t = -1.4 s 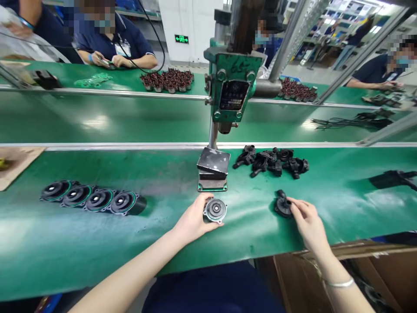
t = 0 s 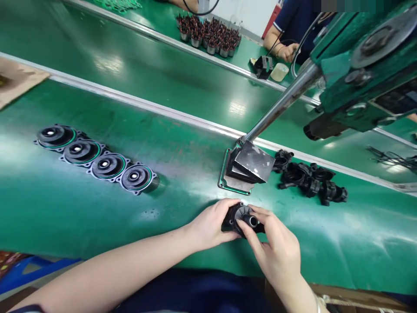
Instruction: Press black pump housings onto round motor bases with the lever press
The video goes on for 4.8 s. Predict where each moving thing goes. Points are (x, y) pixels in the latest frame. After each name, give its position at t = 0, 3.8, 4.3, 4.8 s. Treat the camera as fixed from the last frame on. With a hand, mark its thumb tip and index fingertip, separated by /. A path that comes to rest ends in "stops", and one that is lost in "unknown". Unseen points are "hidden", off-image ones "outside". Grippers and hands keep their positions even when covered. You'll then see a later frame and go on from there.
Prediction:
round motor base: (231, 221) (293, 165) (296, 169) (249, 242)
black pump housing: (246, 219) (281, 152) (289, 152) (257, 232)
left hand: (239, 235)/(242, 203) (279, 171)/(283, 139) (283, 174)/(286, 139) (251, 250)/(263, 224)

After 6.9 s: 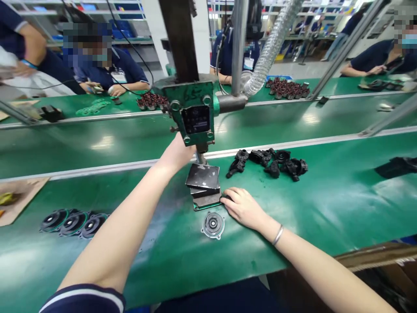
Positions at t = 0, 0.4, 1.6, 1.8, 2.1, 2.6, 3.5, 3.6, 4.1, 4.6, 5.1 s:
black pump housing: (225, 198) (232, 198) (238, 200) (238, 200) (239, 198) (217, 224) (213, 224) stops
left hand: (205, 146)/(199, 140) (213, 193)/(211, 169) unknown
right hand: (228, 208)/(222, 200) (231, 207)/(227, 198) (236, 203)/(236, 190) (236, 203)/(236, 191) (236, 201)/(239, 194) (220, 228)/(218, 217) (216, 230)/(212, 219) stops

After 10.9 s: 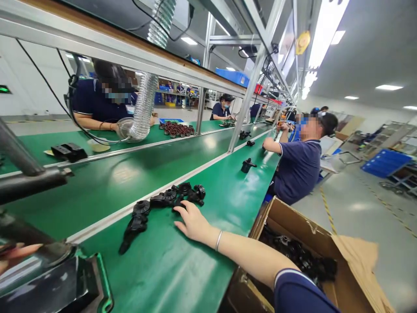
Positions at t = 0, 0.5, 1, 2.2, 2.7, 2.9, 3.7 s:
black pump housing: hidden (179, 226) hidden (146, 299) outside outside outside
right hand: (174, 226)/(174, 210) (184, 224)/(182, 220) unknown

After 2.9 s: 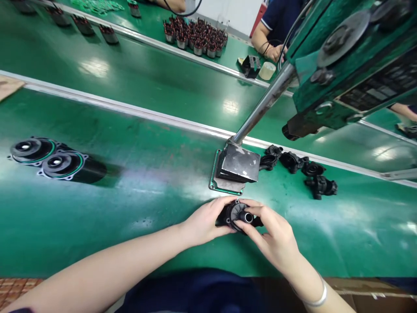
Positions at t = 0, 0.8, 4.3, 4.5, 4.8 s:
round motor base: (225, 217) (225, 217) (254, 173) (240, 228) (231, 225)
black pump housing: (242, 216) (241, 216) (269, 163) (253, 226) (244, 222)
left hand: (236, 233)/(238, 200) (237, 233)/(240, 200) (265, 197)/(263, 158) (247, 238)/(251, 211) (240, 238)/(248, 215)

